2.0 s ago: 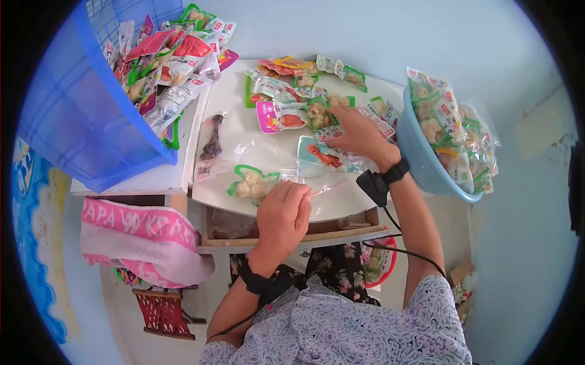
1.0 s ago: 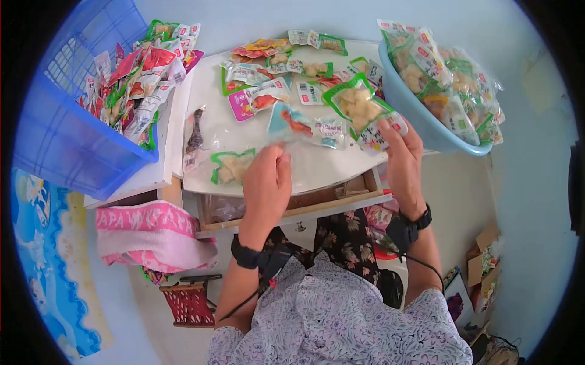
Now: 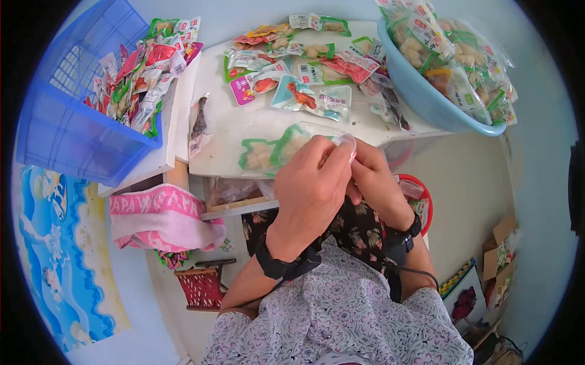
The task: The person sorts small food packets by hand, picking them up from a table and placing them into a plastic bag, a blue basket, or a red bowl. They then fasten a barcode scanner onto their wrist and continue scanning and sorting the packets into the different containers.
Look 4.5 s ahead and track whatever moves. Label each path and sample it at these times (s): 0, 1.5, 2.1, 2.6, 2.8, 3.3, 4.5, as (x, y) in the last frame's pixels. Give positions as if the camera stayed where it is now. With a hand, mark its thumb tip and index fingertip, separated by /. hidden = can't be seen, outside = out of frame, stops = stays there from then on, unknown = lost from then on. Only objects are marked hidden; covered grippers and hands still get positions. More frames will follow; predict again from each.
clear zip bag with red seal: (292, 149) (278, 130) (281, 130) (275, 130) (274, 128) (272, 128) (296, 136)
green-edged snack packet: (261, 155) (268, 147) (253, 145) (240, 144) (234, 142) hidden (264, 156)
green-edged snack packet: (300, 146) (272, 116) (275, 119) (256, 119) (252, 118) (247, 119) (284, 131)
green-edged snack packet: (313, 51) (313, 51) (313, 51) (313, 51) (313, 51) (298, 49) (327, 146)
left hand: (344, 159)/(350, 146) (252, 158)/(253, 132) (284, 145)/(283, 128) (280, 145)/(271, 125) (279, 147)/(270, 125) (277, 151)/(266, 127) (317, 169)/(302, 143)
right hand: (338, 157)/(326, 154) (313, 134)/(315, 133) (309, 145)/(310, 141) (330, 117)/(331, 117) (324, 61)/(326, 63) (309, 56)/(311, 50) (363, 143)/(355, 124)

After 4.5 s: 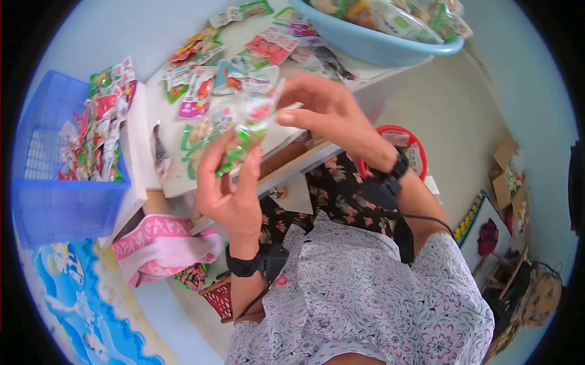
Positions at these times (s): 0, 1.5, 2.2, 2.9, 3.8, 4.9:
clear zip bag with red seal: (219, 132) (217, 134) (225, 144) (215, 145) stops
green-edged snack packet: (197, 162) (180, 165) hidden hidden hidden (198, 160)
green-edged snack packet: (206, 132) (184, 136) (190, 136) (196, 129) (190, 133) (202, 130)
green-edged snack packet: (249, 130) (237, 126) (217, 144) (204, 153) (200, 155) (202, 157)
green-edged snack packet: (206, 48) (206, 48) (206, 48) (206, 48) (210, 46) (307, 94)
left hand: (251, 154)/(228, 136) (261, 126)/(260, 119) (195, 167)/(166, 161) (203, 153)/(169, 146) (204, 157)/(166, 149) (202, 161)/(159, 156)
right hand: (282, 112)/(271, 96) (251, 115)/(250, 111) (222, 133)/(227, 133) (230, 138)/(235, 134) (216, 51)/(209, 45) (336, 94)/(330, 93)

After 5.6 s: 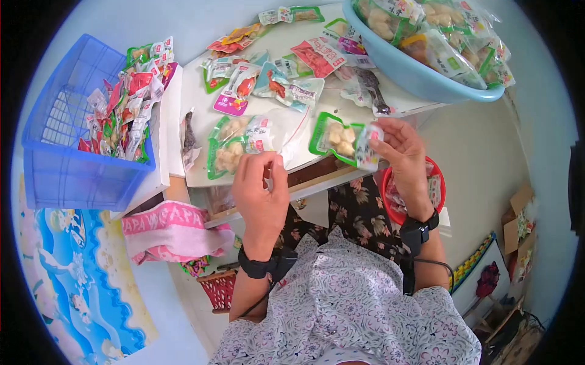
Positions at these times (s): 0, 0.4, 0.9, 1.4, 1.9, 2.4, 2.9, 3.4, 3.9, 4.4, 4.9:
clear zip bag with red seal: (256, 141) (258, 141) (256, 142) (241, 145) (253, 141) (259, 141) (253, 133) (249, 121) (198, 119) (241, 119) (241, 110)
green-edged snack packet: (234, 157) (234, 157) (234, 157) (227, 160) (228, 161) (238, 155) (246, 150) (247, 145) (224, 141) (253, 150) (252, 150)
green-edged snack packet: (346, 141) (337, 140) (328, 159) (278, 142) (265, 135) (242, 134) (231, 123) (222, 123) (176, 142) (256, 121) (284, 116)
left hand: (278, 159)/(276, 158) (278, 159)/(275, 157) (275, 164)/(270, 159) (269, 166)/(263, 154) (274, 171)/(268, 156) (249, 172)/(232, 153) (244, 155)/(216, 134) (243, 159)/(211, 141) (251, 171)/(202, 155) (274, 151)/(225, 129) (274, 151)/(254, 128)
right hand: (374, 141)/(380, 121) (360, 146)/(361, 136) (351, 165)/(343, 157) (303, 149)/(295, 144) (281, 138)/(276, 137) (263, 127)/(280, 133) (256, 120)/(266, 122) (264, 112)/(282, 85) (196, 104)/(158, 85) (234, 93)/(196, 64) (277, 143)/(282, 80)

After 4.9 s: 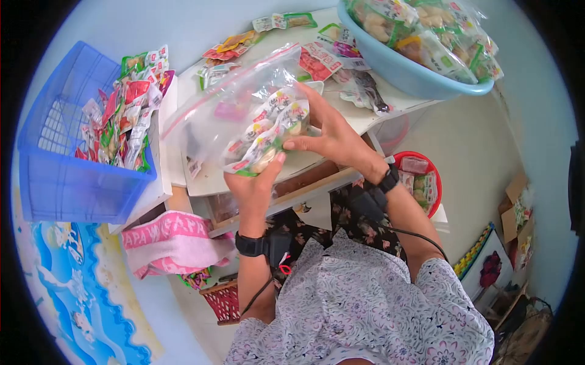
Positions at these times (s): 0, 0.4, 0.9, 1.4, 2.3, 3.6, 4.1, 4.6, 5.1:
clear zip bag with red seal: (245, 114) (237, 115) (237, 117) (237, 113) (227, 107) (231, 115) (242, 124) (255, 131) (246, 155)
green-edged snack packet: (256, 155) (248, 153) (245, 153) (243, 146) (239, 143) (241, 149) (245, 151) (241, 152) (243, 159)
green-edged snack packet: (291, 119) (285, 127) (285, 129) (283, 125) (277, 126) (278, 136) (281, 137) (282, 136) (288, 148)
left hand: (281, 154)/(260, 132) (274, 161)/(253, 135) (265, 158)/(248, 137) (262, 151)/(236, 129) (195, 124)/(202, 111) (220, 136)/(207, 112) (212, 147)/(168, 130) (255, 158)/(224, 116) (263, 169)/(235, 129)
right hand: (285, 145)/(287, 83) (283, 155)/(275, 105) (280, 153)/(264, 105) (279, 142)/(265, 106) (264, 44)/(250, 49) (268, 90)/(271, 101) (271, 100)/(282, 112) (284, 105)/(288, 99) (274, 153)/(264, 133)

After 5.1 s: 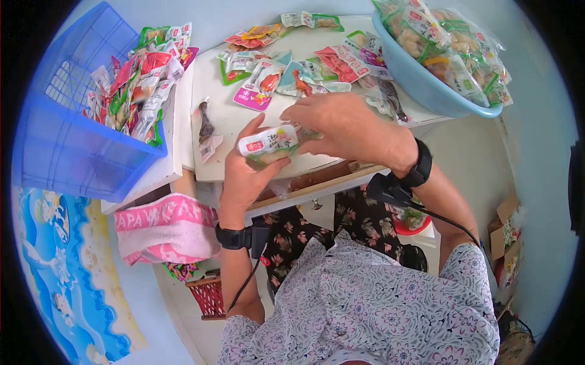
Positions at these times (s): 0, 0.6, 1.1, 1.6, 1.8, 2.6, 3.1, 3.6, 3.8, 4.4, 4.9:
clear zip bag with red seal: (279, 141) (309, 135) (432, 161) (450, 187) (428, 199) (407, 213) stops
green-edged snack packet: (269, 146) (299, 125) (416, 144) (448, 176) hidden hidden hidden hidden hidden hidden hidden
green-edged snack packet: (320, 141) (329, 156) (422, 182) (447, 201) hidden hidden hidden hidden hidden hidden hidden
empty clear plastic bag: hidden hidden hidden hidden hidden hidden hidden hidden hidden (262, 189) (254, 201)
left hand: (288, 159)/(264, 115) (289, 158)/(274, 130) (390, 159)/(386, 129) (430, 176)/(431, 154) (418, 176)/(426, 160) (367, 127)/(354, 109) (370, 130)/(363, 113) (385, 137)/(381, 118) (362, 159)/(361, 142) (278, 198)/(267, 189) (204, 205)/(211, 196)
right hand: (305, 144)/(298, 123) (332, 152)/(320, 112) (444, 165)/(432, 157) (459, 190)/(455, 191) (434, 203)/(432, 203) (400, 213)/(400, 210) (403, 211)/(403, 210) (412, 170)/(410, 170) (421, 167)/(418, 167) (334, 195)/(335, 190) (334, 193)/(326, 187)

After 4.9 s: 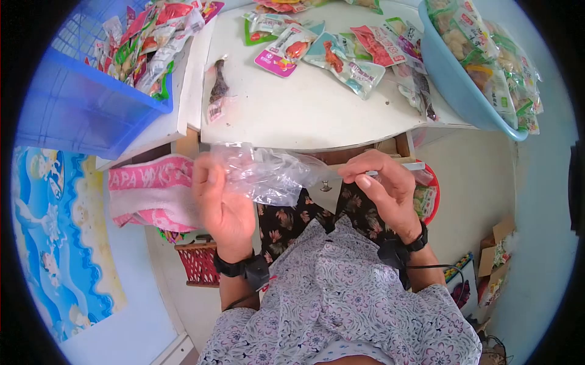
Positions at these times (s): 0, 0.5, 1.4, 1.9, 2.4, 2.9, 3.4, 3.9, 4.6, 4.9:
empty clear plastic bag: (265, 175) (350, 146) (307, 150) (281, 139) (264, 113) (322, 115) (308, 112) (296, 98) (285, 99) (287, 98)
left hand: (208, 173)/(217, 164) (349, 200)/(342, 166) (232, 137)/(264, 139) (198, 143)/(228, 137) (316, 114)/(294, 99) (312, 114)/(293, 78) (303, 127)/(285, 92) (300, 117)/(283, 99) (310, 107)/(314, 108) (302, 105)/(303, 103)
right hand: (355, 181)/(347, 173) (376, 155)/(370, 126) (390, 118)/(387, 104) (375, 132)/(372, 110) (357, 144)/(348, 134) (361, 126)/(373, 105) (355, 129)/(363, 106) (341, 109)/(343, 93) (335, 107)/(342, 87) (341, 103)/(342, 92)

